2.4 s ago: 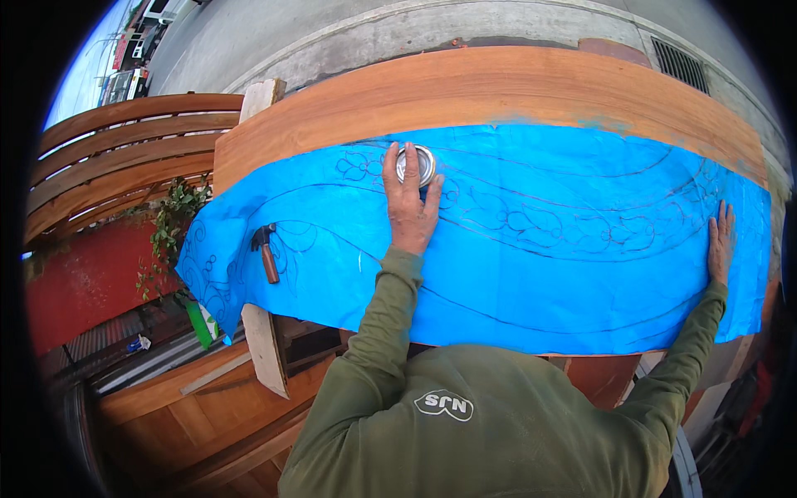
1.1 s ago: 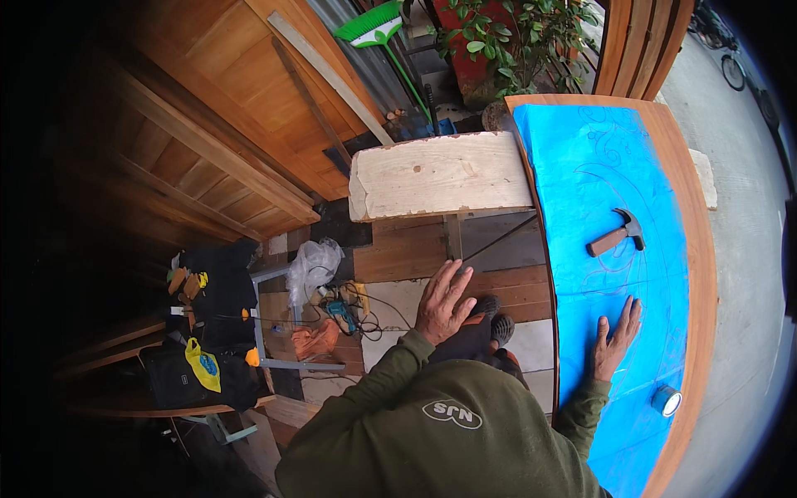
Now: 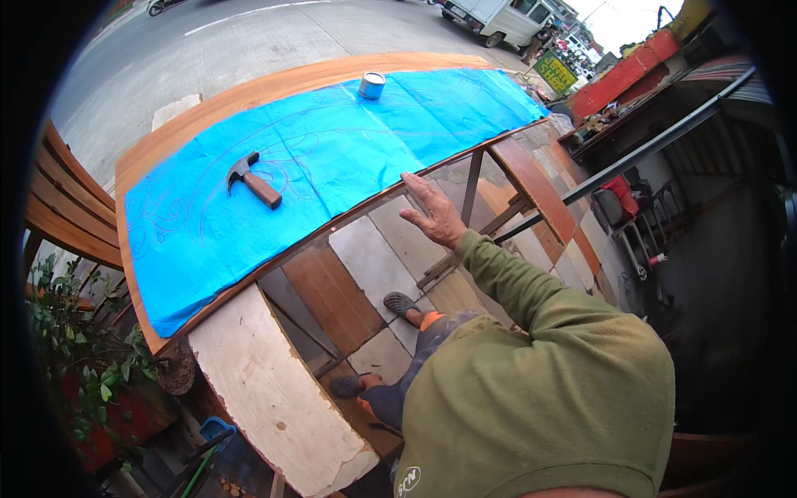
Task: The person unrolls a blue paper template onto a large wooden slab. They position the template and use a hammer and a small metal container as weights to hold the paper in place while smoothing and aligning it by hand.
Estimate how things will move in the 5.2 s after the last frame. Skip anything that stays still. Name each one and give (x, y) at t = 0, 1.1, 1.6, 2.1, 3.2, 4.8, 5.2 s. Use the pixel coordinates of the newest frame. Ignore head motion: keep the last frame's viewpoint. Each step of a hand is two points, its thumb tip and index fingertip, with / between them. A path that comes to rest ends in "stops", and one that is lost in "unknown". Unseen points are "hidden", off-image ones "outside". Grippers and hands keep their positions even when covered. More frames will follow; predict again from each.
blue paper template: (342, 143) (342, 143) (342, 143) (342, 143) (342, 143) (263, 171) (250, 165)
long pale wooden strip: hidden (533, 87) (506, 79) (490, 82) (458, 78) stops
left hand: (169, 495)/outside (500, 96)/(469, 91) (481, 119)/(458, 111) (464, 119)/(455, 96) (320, 189)/(292, 183) (185, 335)/(170, 365) (182, 338)/(165, 357)
right hand: (402, 210)/(405, 174) (496, 115)/(476, 109) (487, 89)/(479, 91) (496, 103)/(498, 108) (423, 115)/(418, 99) (229, 297)/(198, 297) (225, 293)/(197, 294)

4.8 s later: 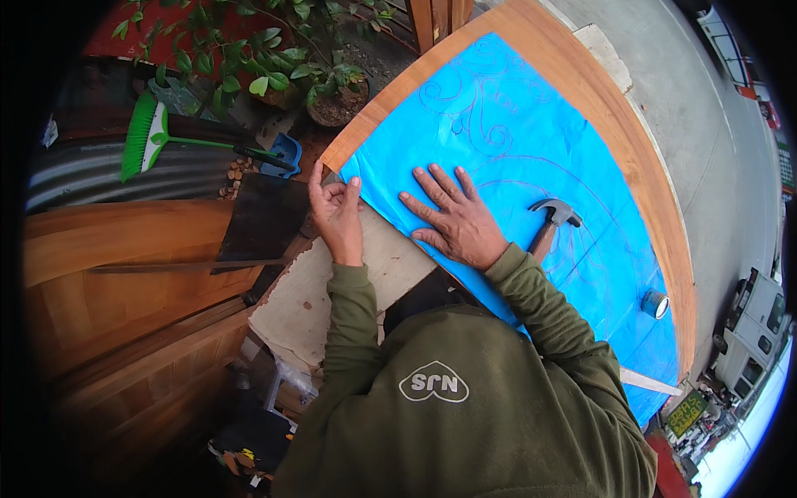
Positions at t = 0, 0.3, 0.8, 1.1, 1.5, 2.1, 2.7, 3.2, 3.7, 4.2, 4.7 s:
blue paper template: (560, 249) (571, 249) (523, 217) (529, 224) (538, 228) (535, 230) (533, 234) (546, 238) (551, 238) (566, 214) (563, 213)
left hand: (357, 179)/(319, 162) (353, 178)/(324, 158) (349, 185)/(340, 181) (344, 189)/(337, 186) (342, 189)/(329, 175) (341, 191)/(326, 170) (339, 190)/(323, 172) (349, 192)/(319, 175) (349, 183)/(310, 173) (348, 178)/(319, 166) (345, 184)/(334, 170)
right hand: (416, 237)/(404, 198) (418, 235)/(407, 195) (500, 53)/(503, 34) (495, 50)/(496, 37) (503, 50)/(506, 39) (502, 46)/(497, 27) (502, 41)/(504, 27) (507, 37)/(510, 25) (507, 36)/(511, 25) (386, 230)/(369, 191) (382, 203)/(364, 173)

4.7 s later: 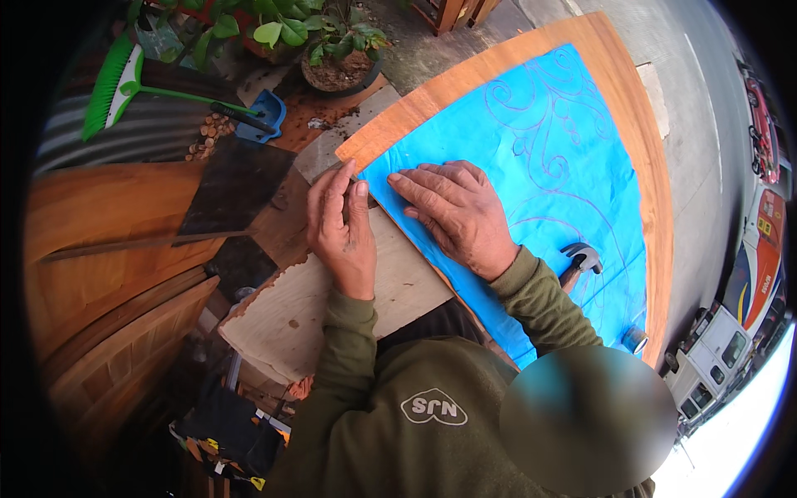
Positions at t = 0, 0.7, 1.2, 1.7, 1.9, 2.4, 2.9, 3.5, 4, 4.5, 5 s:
blue paper template: (560, 230) (514, 237) (512, 234) (511, 233) (510, 233) (503, 235) (500, 239) (499, 242) stops
left hand: (359, 185)/(347, 164) (391, 193)/(362, 163) (394, 191)/(364, 165) (391, 189)/(369, 180) (385, 189)/(370, 187) (377, 186)/(367, 192) (375, 185)/(366, 193) (373, 184)/(365, 190) (367, 182)/(359, 188) (368, 183)/(359, 186) (376, 182)/(356, 182)
right hand: (407, 220)/(393, 180) (407, 175)/(392, 143) (407, 174)/(391, 146) (403, 175)/(396, 156) (392, 169)/(392, 154) (389, 166)/(394, 153) (387, 168)/(392, 155) (387, 166)/(391, 153) stops

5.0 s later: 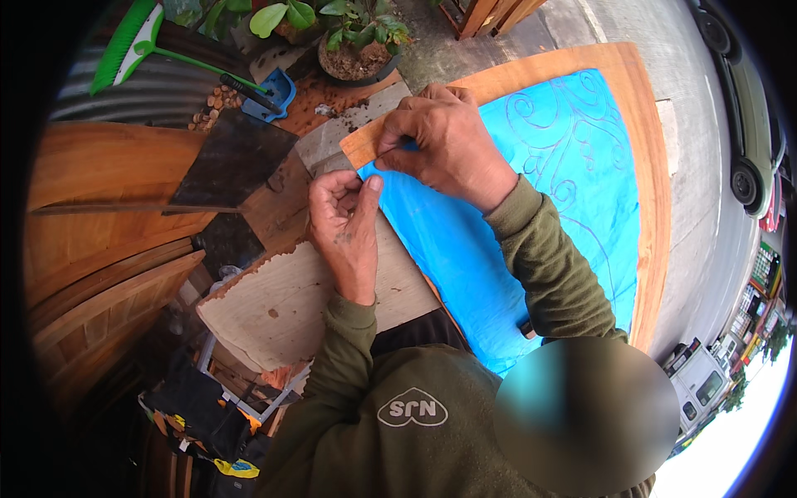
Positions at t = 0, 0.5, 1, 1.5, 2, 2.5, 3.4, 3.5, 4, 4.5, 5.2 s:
blue paper template: (492, 261) (599, 247) (538, 243) (542, 252) (542, 252) (587, 292) (606, 280) (605, 282) (604, 287) (608, 276) (607, 283)
left hand: (377, 179)/(357, 176) (370, 184)/(365, 162) (366, 187)/(358, 163) (363, 182)/(350, 154) (466, 167)/(474, 126) (571, 77)/(578, 58) (572, 68)/(574, 53) (569, 68)/(571, 57) (572, 76)/(576, 61) (567, 77)/(573, 63) (538, 166)/(542, 121)
right hand: (389, 164)/(391, 150) (427, 174)/(422, 118) (544, 110)/(572, 81) (582, 122)/(599, 102) (576, 114)/(607, 110) (588, 128)/(605, 125) (594, 146)/(613, 144) (594, 146)/(612, 144) (595, 146)/(611, 144) (560, 134)/(587, 110) (539, 131)/(571, 104)

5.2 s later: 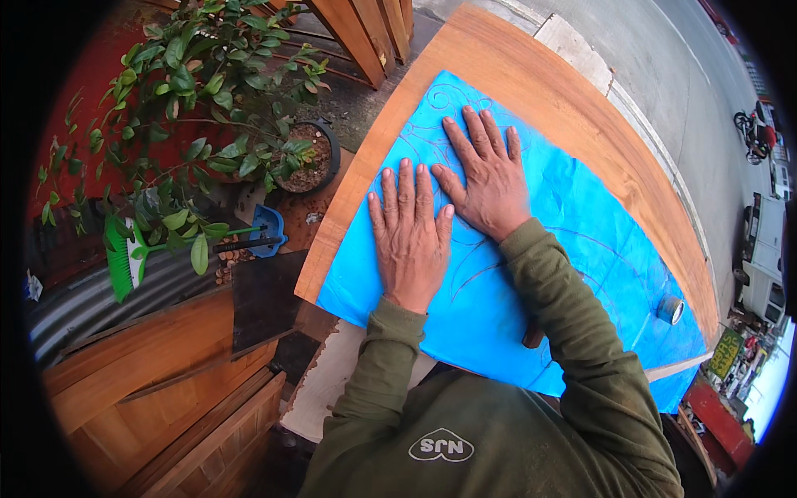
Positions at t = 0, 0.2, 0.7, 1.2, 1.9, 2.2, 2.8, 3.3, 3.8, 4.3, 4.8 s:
blue paper template: (585, 261) (585, 261) (585, 261) (585, 261) (585, 261) (585, 261) (585, 261) (585, 261) (585, 261) (531, 259) (538, 263)
left hand: (448, 208)/(426, 167) (449, 207)/(425, 166) (385, 204)/(361, 186) (392, 212)/(379, 194) (386, 210)/(377, 182) (401, 200)/(390, 168) (410, 176)/(412, 143) (418, 118)/(409, 106) (433, 122)/(426, 105) (438, 125)/(428, 99) (438, 127)/(426, 99)
right hand: (436, 171)/(448, 122) (440, 168)/(453, 120) (453, 169)/(462, 121) (452, 174)/(464, 122) (441, 174)/(458, 124) (434, 171)/(451, 121) (437, 162)/(461, 111) (444, 137)/(450, 99) (452, 142)/(462, 104) (456, 95)/(458, 67) (454, 95)/(457, 85)

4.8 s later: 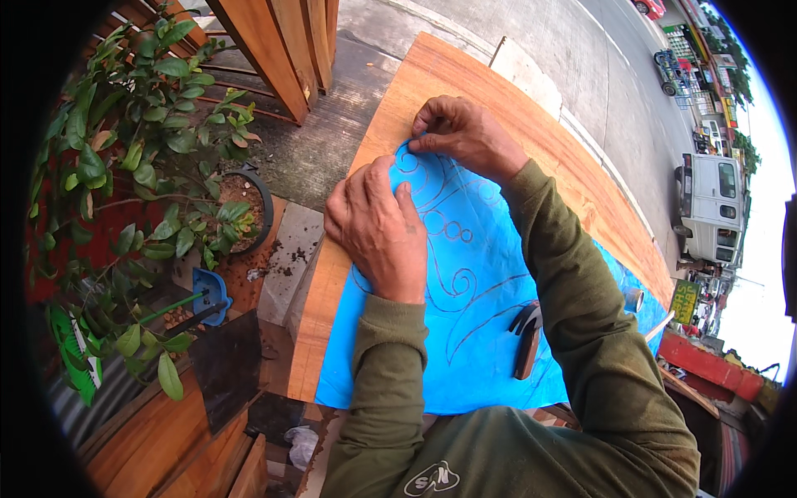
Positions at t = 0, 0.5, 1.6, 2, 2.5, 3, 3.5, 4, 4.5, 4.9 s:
blue paper template: (504, 293) (501, 295) (558, 311) (558, 311) (558, 311) (558, 311) (542, 309) (541, 320) (531, 318) (530, 313)
left hand: (403, 188)/(391, 159) (401, 191)/(389, 165) (379, 180)/(377, 154) (363, 170)/(354, 148) (349, 154)/(341, 133) (326, 137)/(310, 120) (361, 154)/(338, 135) (377, 162)/(352, 139) (383, 164)/(356, 140) (385, 165)/(367, 142)
right hand: (414, 146)/(416, 133) (415, 149)/(416, 134) (500, 241)/(507, 202) (532, 246)/(546, 212) (562, 271)/(577, 243) (619, 320)/(631, 311) (597, 252)/(601, 243) (597, 254)/(598, 250) (598, 255)/(600, 253) (599, 255)/(603, 255)

